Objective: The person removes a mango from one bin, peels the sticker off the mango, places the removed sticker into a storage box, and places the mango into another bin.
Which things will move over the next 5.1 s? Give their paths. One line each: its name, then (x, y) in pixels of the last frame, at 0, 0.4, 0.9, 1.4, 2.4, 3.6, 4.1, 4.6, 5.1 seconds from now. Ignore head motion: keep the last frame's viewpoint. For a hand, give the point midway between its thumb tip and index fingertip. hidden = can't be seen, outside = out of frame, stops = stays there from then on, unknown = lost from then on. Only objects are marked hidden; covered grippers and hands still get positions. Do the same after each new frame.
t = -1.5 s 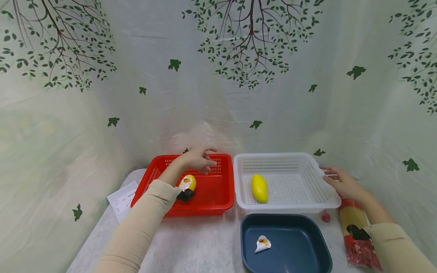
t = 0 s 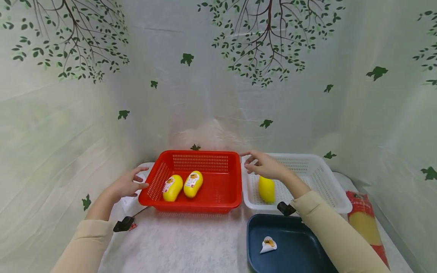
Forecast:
yellow mango: (193, 184) (193, 184) (193, 184) (193, 184) (193, 184) (200, 182) (202, 179) (202, 181) (206, 183)
white printed fruit sticker: (192, 180) (192, 180) (192, 180) (192, 180) (192, 180) (198, 177) (199, 174) (201, 176) (206, 178)
right hand: (236, 162) (216, 159) (197, 164) (190, 170) (183, 177) (189, 178) (189, 175) (190, 176) (194, 178)

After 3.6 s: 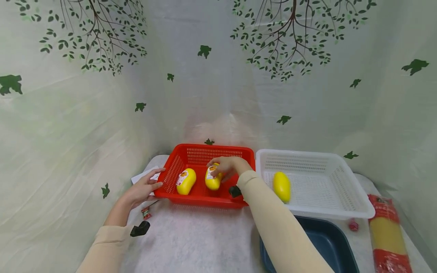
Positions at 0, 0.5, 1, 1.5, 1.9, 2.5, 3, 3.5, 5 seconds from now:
yellow mango: (213, 177) (215, 174) (215, 176) (219, 179) (217, 190) (220, 215) (218, 233) (213, 245) (205, 246)
white printed fruit sticker: (212, 172) (213, 169) (215, 172) (220, 174) (217, 185) (221, 210) (218, 228) (212, 239) (205, 241)
right hand: (203, 173) (203, 170) (204, 171) (208, 173) (206, 183) (210, 208) (206, 227) (202, 236) (195, 233)

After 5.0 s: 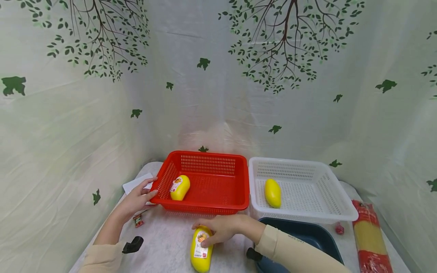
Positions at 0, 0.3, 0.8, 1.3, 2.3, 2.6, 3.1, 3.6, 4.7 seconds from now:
left hand: (152, 185) (147, 188) (144, 208) (171, 233) (192, 239) (193, 238) stops
right hand: (192, 237) (197, 233) (201, 232) (197, 234) (197, 235) (199, 236) stops

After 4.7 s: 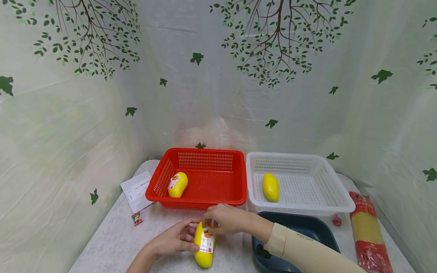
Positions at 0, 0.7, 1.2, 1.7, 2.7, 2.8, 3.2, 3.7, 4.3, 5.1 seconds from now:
right hand: (199, 231) (200, 231) (198, 231) (202, 230) (205, 232) (205, 232) (206, 234) (207, 234) stops

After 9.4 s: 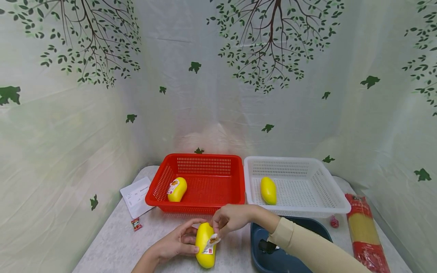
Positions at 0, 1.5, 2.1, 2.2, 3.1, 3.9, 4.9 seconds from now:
white printed fruit sticker: (212, 243) (216, 243) (238, 230) (244, 230) (288, 246) (291, 245) (291, 247)
right hand: (212, 236) (214, 235) (236, 225) (241, 225) (281, 239) (283, 242) (283, 242)

